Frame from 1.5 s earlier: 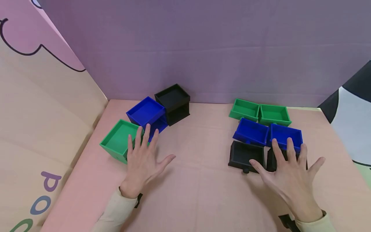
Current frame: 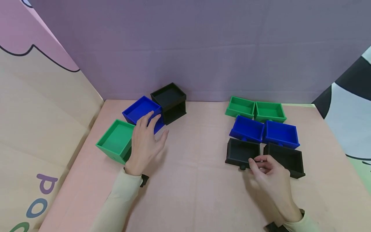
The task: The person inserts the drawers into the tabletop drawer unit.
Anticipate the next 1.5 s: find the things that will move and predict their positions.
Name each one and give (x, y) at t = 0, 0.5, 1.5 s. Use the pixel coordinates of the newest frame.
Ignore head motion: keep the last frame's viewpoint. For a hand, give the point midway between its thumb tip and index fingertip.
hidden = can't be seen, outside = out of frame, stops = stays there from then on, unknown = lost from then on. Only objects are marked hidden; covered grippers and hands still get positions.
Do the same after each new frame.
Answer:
left hand: (171, 123) (175, 114) (177, 105)
right hand: (255, 159) (247, 167) (245, 165)

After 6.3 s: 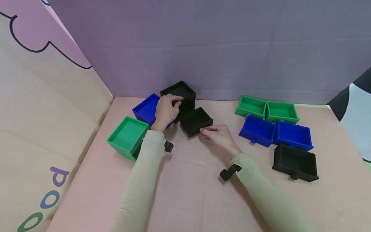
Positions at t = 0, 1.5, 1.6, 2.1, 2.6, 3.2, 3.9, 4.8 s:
black plastic drawer: (196, 121) (188, 118) (188, 118) (189, 118) (188, 117) stops
right hand: (207, 130) (199, 126) (199, 126) (201, 126) (200, 125) (199, 124) stops

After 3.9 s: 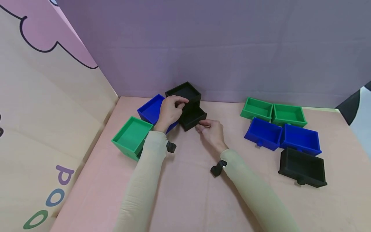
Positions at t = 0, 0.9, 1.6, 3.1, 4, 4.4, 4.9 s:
right hand: (204, 124) (203, 123) (202, 122) (200, 120) (198, 117) (199, 118) (211, 122)

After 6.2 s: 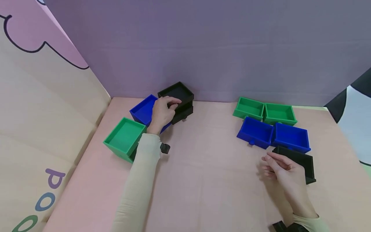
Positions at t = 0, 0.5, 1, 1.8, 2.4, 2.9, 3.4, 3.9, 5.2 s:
black plastic drawer: (296, 163) (296, 163) (296, 163) (295, 164) (294, 160) (284, 154) (269, 148) (256, 143) (231, 136)
right hand: (270, 153) (292, 165) (293, 174) (300, 177) (297, 171) (289, 167) (276, 159) (264, 156) (242, 148)

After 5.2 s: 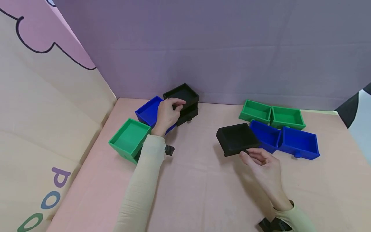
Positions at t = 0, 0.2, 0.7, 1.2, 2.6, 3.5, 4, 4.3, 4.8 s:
black plastic drawer: (237, 139) (234, 139) (226, 135) (222, 131) (208, 125) (197, 118) (195, 117) stops
right hand: (248, 152) (244, 151) (238, 147) (233, 143) (220, 134) (210, 126) (208, 124) stops

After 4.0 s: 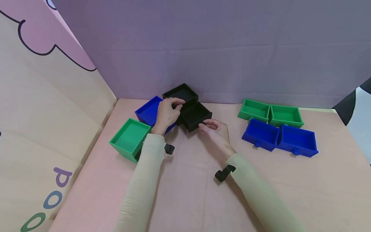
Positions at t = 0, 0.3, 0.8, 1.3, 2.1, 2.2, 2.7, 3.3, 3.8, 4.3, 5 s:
black plastic drawer: (195, 116) (193, 115) (193, 114) (193, 114) (192, 113) (191, 112) (192, 112) (191, 112) (190, 111) stops
right hand: (208, 123) (206, 123) (206, 122) (206, 122) (202, 121) (202, 122) (204, 121) (202, 119) (201, 117) (199, 116) (197, 113)

